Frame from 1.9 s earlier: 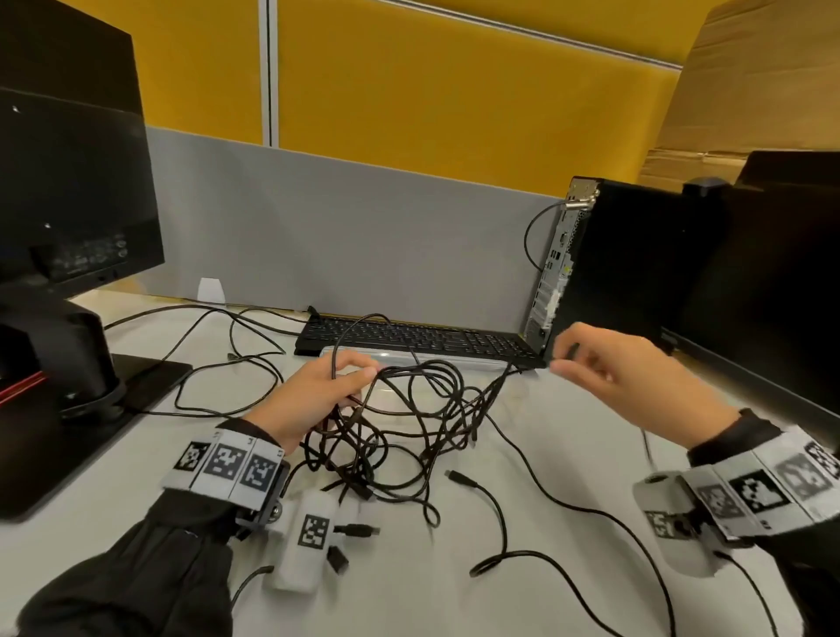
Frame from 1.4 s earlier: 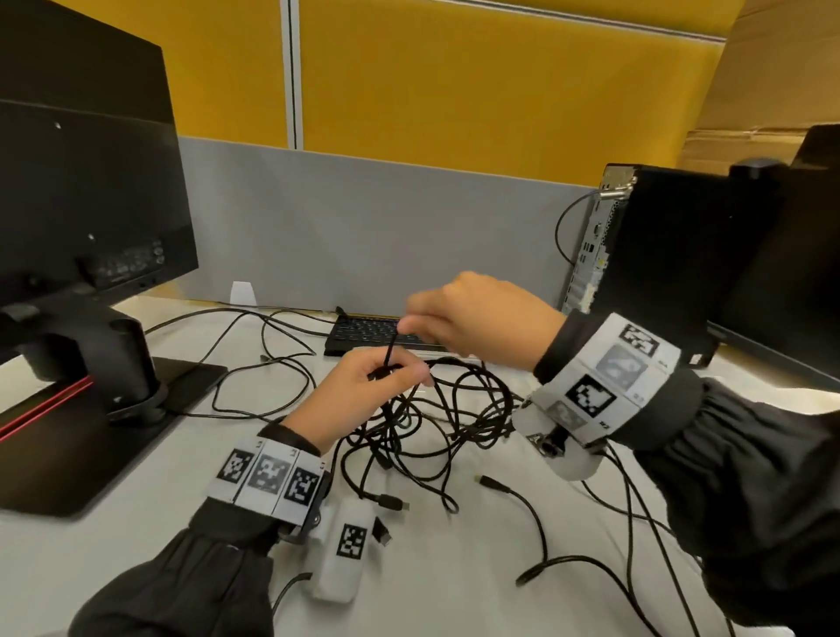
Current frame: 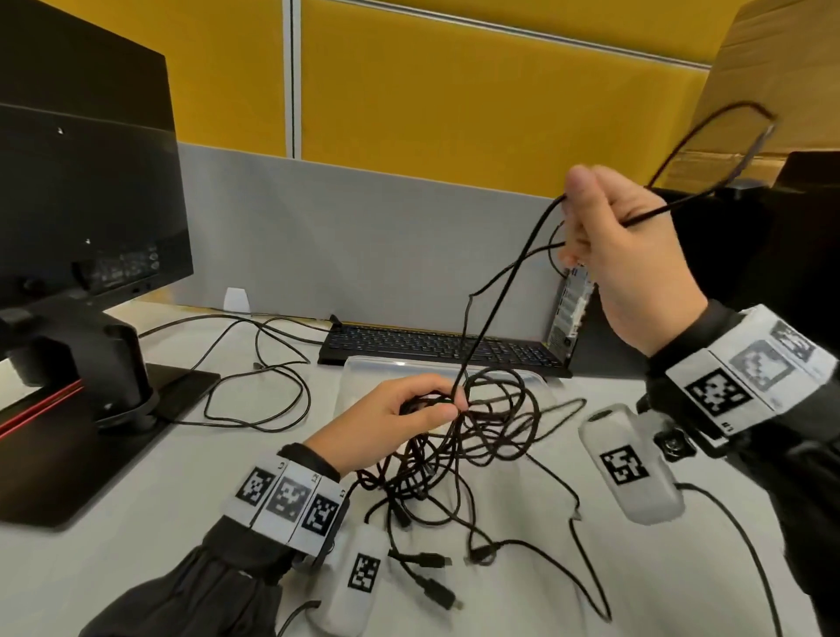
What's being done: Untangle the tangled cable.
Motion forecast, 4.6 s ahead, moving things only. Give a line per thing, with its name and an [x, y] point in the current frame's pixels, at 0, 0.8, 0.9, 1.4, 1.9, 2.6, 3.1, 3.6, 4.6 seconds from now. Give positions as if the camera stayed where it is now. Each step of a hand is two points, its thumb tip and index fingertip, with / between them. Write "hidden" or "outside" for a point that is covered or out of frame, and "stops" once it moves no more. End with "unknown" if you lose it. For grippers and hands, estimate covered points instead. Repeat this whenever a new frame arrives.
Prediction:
tangled bunch of black cables: [446, 447] [490, 487] stops
single black cable: [571, 217] [642, 240] [637, 238] [597, 256] [541, 291] [500, 299] [603, 155] [631, 187] [269, 376]
left hand: [457, 405]/[471, 409] [429, 367]/[441, 371] [440, 338]/[445, 329] [473, 311]/[480, 336] [473, 181]/[508, 193] [370, 166]/[395, 170] [530, 256]/[530, 258] [536, 313]/[524, 333] [300, 326]/[256, 307]
right hand: [569, 174]/[576, 227] [685, 178]/[670, 217] [670, 184]/[660, 225] [606, 237]/[602, 277] [472, 376]/[502, 383] [443, 381]/[465, 374] [602, 83]/[631, 103] [686, 116]/[707, 141] [498, 474]/[471, 434]

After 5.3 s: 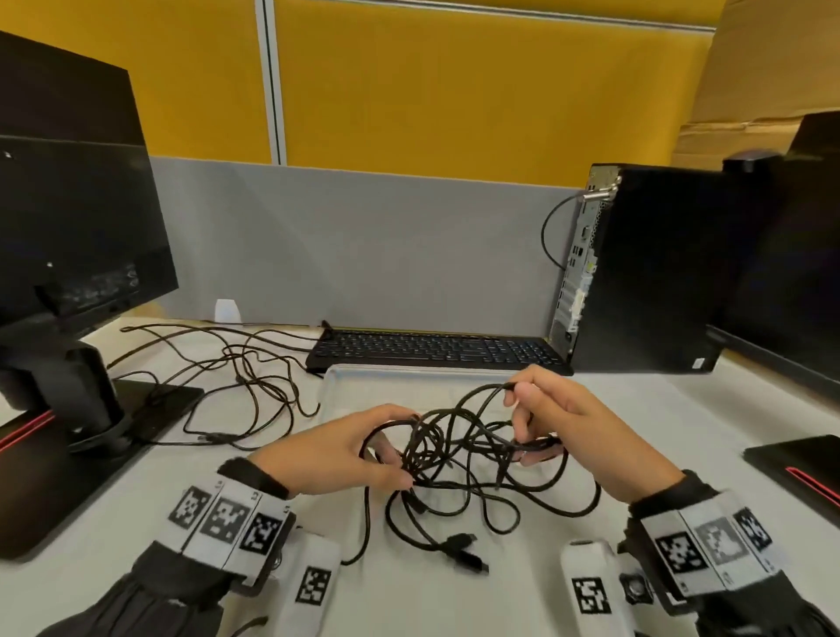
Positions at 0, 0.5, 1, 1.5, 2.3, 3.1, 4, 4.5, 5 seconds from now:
tangled bunch of black cables: [470, 460] [479, 446] [486, 456] [465, 486] [481, 496] [439, 498] [458, 497] [333, 563] [415, 498]
left hand: [418, 480]/[431, 417] [397, 442]/[367, 421] [400, 437]/[408, 424] [391, 448]/[415, 437] [402, 447]/[400, 437] [416, 424]/[412, 448] [349, 378]/[355, 371] [438, 481]/[456, 476] [443, 504]/[447, 475]
right hand: [514, 382]/[501, 408] [557, 388]/[546, 382] [570, 393]/[560, 390] [440, 459]/[429, 454] [486, 427]/[512, 475] [481, 373]/[480, 380] [508, 393]/[524, 422] [464, 321]/[467, 340] [703, 292]/[675, 283]

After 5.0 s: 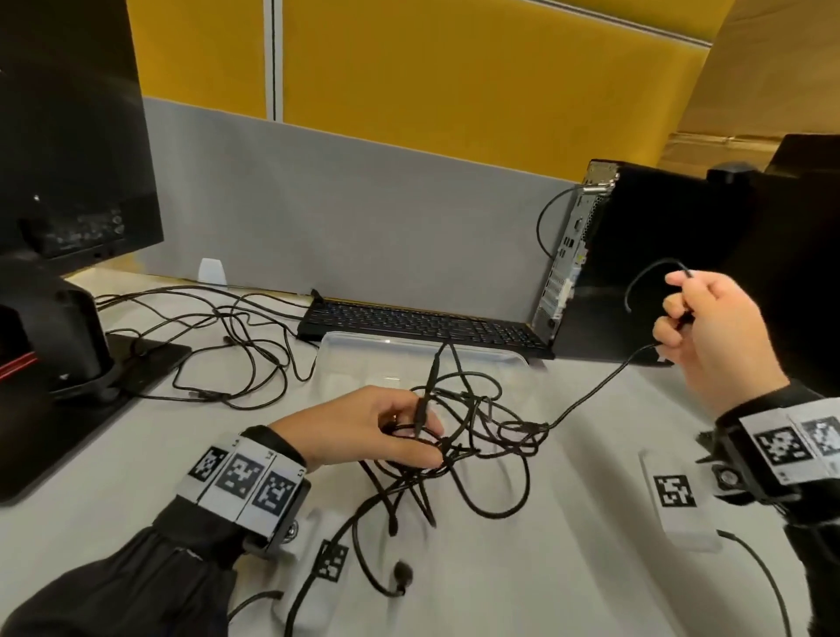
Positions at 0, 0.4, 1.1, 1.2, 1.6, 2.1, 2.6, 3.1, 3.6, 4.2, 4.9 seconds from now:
tangled bunch of black cables: [459, 436] [438, 436] [443, 431] [455, 425] [436, 434] [422, 433] [430, 433] [422, 435] [415, 432] [423, 409] [417, 428]
left hand: [452, 459]/[452, 435] [424, 426]/[432, 434] [445, 480]/[428, 456] [448, 476]/[421, 457] [444, 437]/[410, 434] [433, 418]/[401, 423] [431, 429]/[391, 423] [425, 414]/[386, 412] [420, 400]/[379, 406] [398, 354]/[365, 381] [439, 384]/[437, 316]
right hand: [691, 283]/[669, 273] [618, 409]/[591, 409] [589, 271]/[583, 294] [669, 266]/[652, 278] [565, 363]/[570, 298] [449, 431]/[459, 399] [677, 298]/[673, 324] [645, 366]/[659, 357] [454, 373]/[456, 387] [612, 294]/[608, 305] [469, 328]/[480, 371]

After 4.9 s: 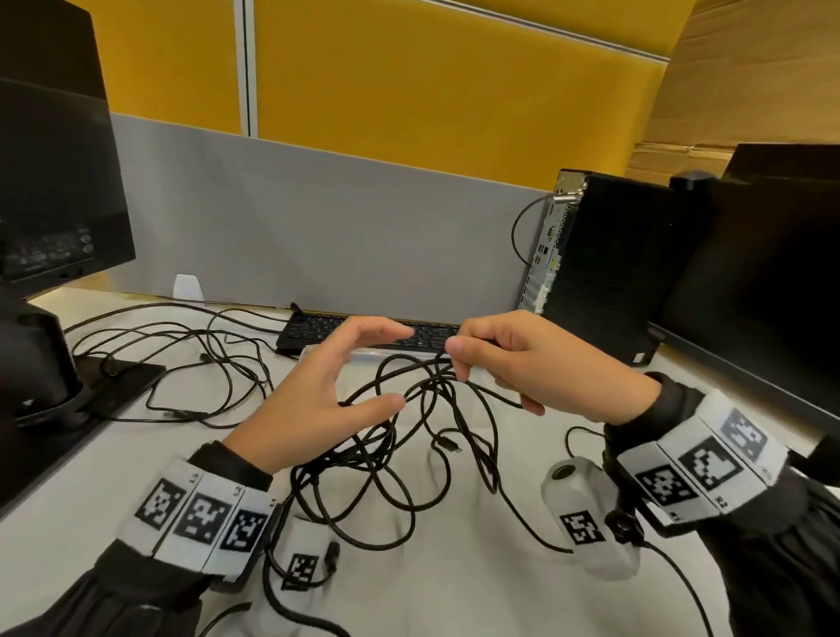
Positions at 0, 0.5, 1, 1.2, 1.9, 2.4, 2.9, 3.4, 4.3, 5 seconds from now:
tangled bunch of black cables: [394, 440] [372, 466] [371, 465] [366, 456] [379, 460] [381, 463] [386, 464] [383, 474] [382, 484] [388, 460]
left hand: [413, 395]/[411, 328] [427, 377]/[429, 382] [394, 361]/[405, 363] [370, 342]/[383, 343] [393, 365]/[398, 338] [357, 335]/[404, 331] [376, 360]/[398, 332] [406, 384]/[361, 336] [405, 374]/[416, 385] [277, 292]/[296, 302]
right hand: [442, 339]/[454, 381] [490, 234]/[477, 285] [495, 323]/[492, 336] [446, 441]/[452, 433] [452, 407]/[460, 421] [425, 400]/[429, 412] [444, 369]/[435, 366] [417, 394]/[405, 418] [405, 397]/[415, 425] [514, 416]/[526, 437]

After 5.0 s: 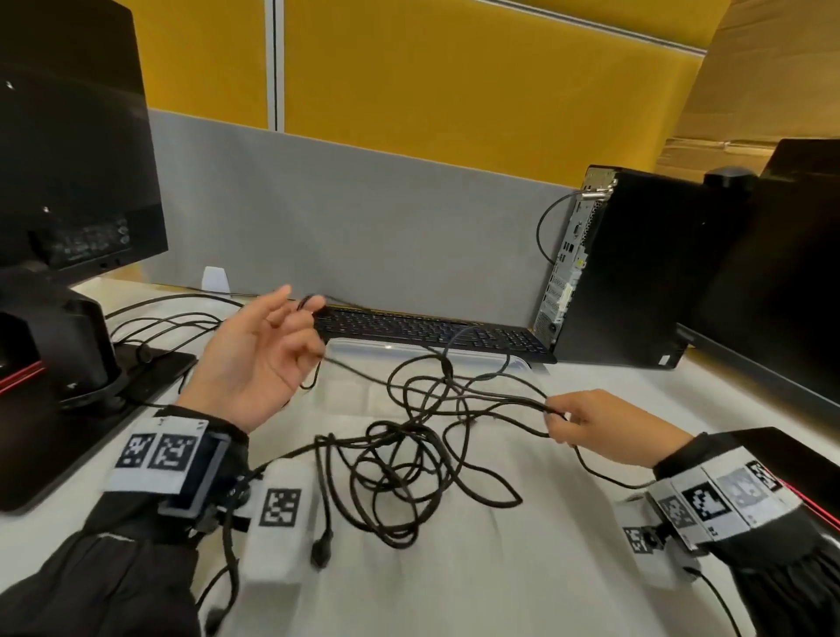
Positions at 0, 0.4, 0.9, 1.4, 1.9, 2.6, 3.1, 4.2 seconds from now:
tangled bunch of black cables: [413, 453] [427, 460] [421, 466] [432, 472] [443, 477] [425, 485] [493, 426] [474, 427]
left hand: [310, 284]/[327, 295] [436, 394]/[442, 362] [416, 352]/[438, 387] [250, 275]/[273, 307] [220, 290]/[226, 284] [226, 278]/[245, 259] [162, 254]/[177, 230] [474, 446]/[444, 425]
right hand: [539, 414]/[551, 435] [505, 394]/[531, 425] [475, 412]/[502, 441] [559, 416]/[560, 440] [568, 444]/[547, 417] [469, 412]/[461, 415] [601, 304]/[586, 321] [564, 272]/[549, 287]

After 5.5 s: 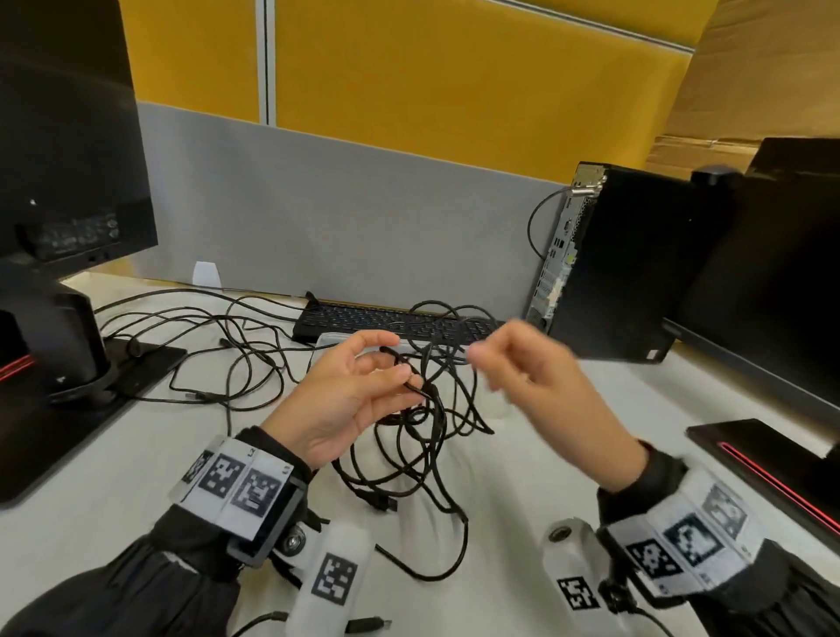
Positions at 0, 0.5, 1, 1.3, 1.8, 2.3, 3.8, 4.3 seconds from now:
tangled bunch of black cables: [420, 414] [413, 402] [431, 406] [424, 424] [422, 447] [404, 404] [417, 442] [417, 428]
left hand: [410, 369]/[408, 336] [372, 332]/[370, 314] [355, 322]/[372, 313] [385, 343]/[419, 334] [419, 368]/[428, 383] [356, 317]/[362, 345] [417, 396]/[415, 395] [387, 372]/[388, 376]
right hand: [466, 352]/[481, 366] [467, 379]/[474, 398] [504, 384]/[508, 412] [495, 365]/[499, 363] [425, 350]/[424, 376] [549, 307]/[553, 300] [422, 361]/[437, 372] [707, 330]/[693, 337]

